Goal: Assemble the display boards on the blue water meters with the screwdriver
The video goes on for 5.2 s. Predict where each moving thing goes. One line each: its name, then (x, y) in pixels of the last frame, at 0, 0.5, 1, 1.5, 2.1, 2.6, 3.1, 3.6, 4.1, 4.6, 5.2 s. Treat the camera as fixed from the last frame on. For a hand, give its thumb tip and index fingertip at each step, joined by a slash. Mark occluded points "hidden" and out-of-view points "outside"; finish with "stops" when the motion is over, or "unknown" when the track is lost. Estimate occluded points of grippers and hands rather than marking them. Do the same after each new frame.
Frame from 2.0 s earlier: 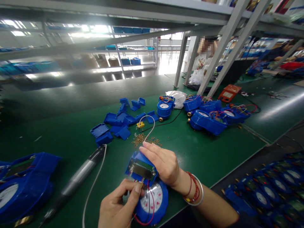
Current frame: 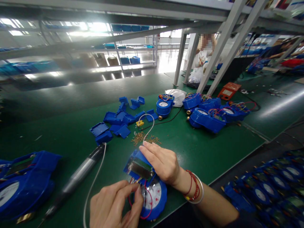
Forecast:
LCD display board in blue holder: (140, 169) (141, 168) (140, 167) (139, 168) (138, 168) (140, 166) (136, 167) (137, 165) (136, 164) (139, 170) (140, 170)
left hand: (137, 193)/(135, 187) (135, 185)/(135, 185) (137, 182)/(137, 194) (138, 182)/(139, 193) (137, 181)/(137, 190) (139, 179)/(140, 188) (135, 176)/(135, 177) (136, 171)/(140, 151) (136, 171)/(137, 151) (131, 183)/(137, 177) (135, 180)/(142, 180)
right hand: (150, 159)/(141, 149) (152, 158)/(142, 148) (150, 158)/(141, 149) (149, 157)/(140, 148) (148, 156)/(139, 147) (148, 154)/(139, 147) (141, 157)/(134, 151) (143, 159)/(134, 152) (140, 176)/(135, 147) (141, 171)/(137, 156) (139, 169)/(135, 157)

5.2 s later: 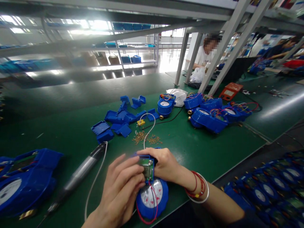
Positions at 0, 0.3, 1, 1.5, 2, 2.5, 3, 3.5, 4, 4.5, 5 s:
LCD display board in blue holder: (142, 169) (142, 168) (141, 170) (142, 171) (141, 169) (138, 162) (138, 162) (139, 164) (138, 169) (139, 170) (146, 158)
left hand: (137, 179)/(144, 179) (134, 184)/(134, 182) (135, 190)/(137, 191) (141, 189)/(141, 188) (143, 180)/(142, 154) (142, 172)/(142, 148) (131, 175)/(134, 154) (131, 175)/(142, 174) (119, 186)/(127, 148) (143, 180)/(142, 154) (140, 172)/(144, 156)
right hand: (141, 168)/(137, 156) (144, 165)/(140, 153) (146, 163)/(139, 153) (145, 165)/(139, 154) (143, 167)/(138, 154) (136, 181)/(136, 146) (140, 171)/(136, 147) (139, 172)/(135, 149) (140, 174)/(136, 148) (143, 171)/(143, 137) (143, 176)/(139, 168)

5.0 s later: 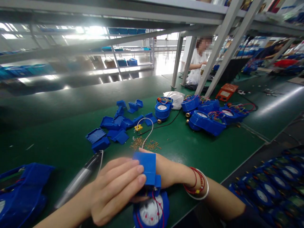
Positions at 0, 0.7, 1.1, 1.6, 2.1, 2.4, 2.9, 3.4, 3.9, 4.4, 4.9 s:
LCD display board in blue holder: (143, 171) (146, 169) (149, 169) (148, 171) (148, 171) (144, 171) (145, 171) (146, 171) (146, 169) (146, 171) (146, 172)
blue water meter with white dial: (150, 199) (157, 196) (157, 192) (152, 194) (151, 192) (147, 191) (148, 191) (150, 191) (154, 190) (156, 196) (155, 192)
left hand: (136, 189)/(139, 174) (148, 175)/(146, 155) (150, 175)/(146, 157) (150, 176)/(147, 158) (150, 176)/(147, 158) (147, 176)/(143, 158) stops
right hand: (141, 192)/(136, 182) (157, 212)/(153, 184) (169, 189)/(162, 181) (162, 172)/(160, 188) (163, 174)/(168, 178) (160, 175)/(164, 174) (157, 171)/(162, 170) (163, 171)/(166, 172) (160, 166)/(157, 168) (153, 193)/(155, 167) (159, 170)/(157, 171)

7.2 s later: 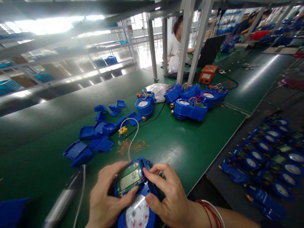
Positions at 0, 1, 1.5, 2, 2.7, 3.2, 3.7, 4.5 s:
blue water meter with white dial: (135, 196) (137, 196) (135, 198) (134, 198) (135, 198) (130, 198) (125, 205) (125, 198)
left hand: (132, 183)/(125, 166) (136, 182)/(130, 161) (136, 185)/(131, 164) (136, 184)/(130, 163) (137, 183)/(131, 162) (126, 186)/(130, 162) (120, 198)/(124, 163) (123, 196)/(120, 164)
right hand: (147, 200)/(144, 171) (138, 200)/(139, 153) (143, 192)/(133, 159) (143, 187)/(137, 157) (159, 183)/(145, 175) (140, 188)/(133, 159) (137, 191)/(132, 162) (131, 194)/(127, 165)

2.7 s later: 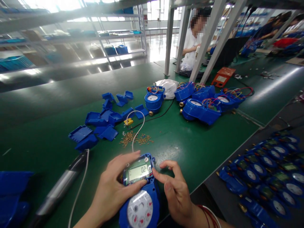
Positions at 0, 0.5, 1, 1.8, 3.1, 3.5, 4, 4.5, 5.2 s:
LCD display board in blue holder: (139, 171) (137, 171) (133, 174) (133, 171) (130, 180) (131, 177) (131, 178) stops
blue water meter with white dial: (139, 192) (136, 192) (131, 198) (130, 191) (126, 188) (127, 181) (128, 185) (130, 185) (130, 184)
gray and black electric screwdriver: (61, 187) (61, 187) (61, 187) (61, 187) hidden (69, 129) (20, 157) (42, 165) (36, 181)
left hand: (142, 178)/(138, 156) (133, 179)/(137, 155) (126, 190)/(132, 155) (127, 188)/(127, 155) unknown
right hand: (166, 182)/(152, 171) (146, 183)/(142, 153) (143, 186)/(139, 156) (136, 187)/(134, 158) (134, 197)/(130, 165) (135, 207)/(130, 166) (137, 198)/(132, 149) (138, 199)/(128, 163) (141, 200)/(128, 156)

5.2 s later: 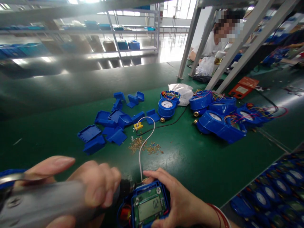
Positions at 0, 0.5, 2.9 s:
blue water meter with white dial: (146, 216) (145, 216) (147, 209)
gray and black electric screwdriver: (47, 210) (41, 218) (50, 160)
right hand: outside/(144, 177) outside/(145, 187) outside/(144, 188)

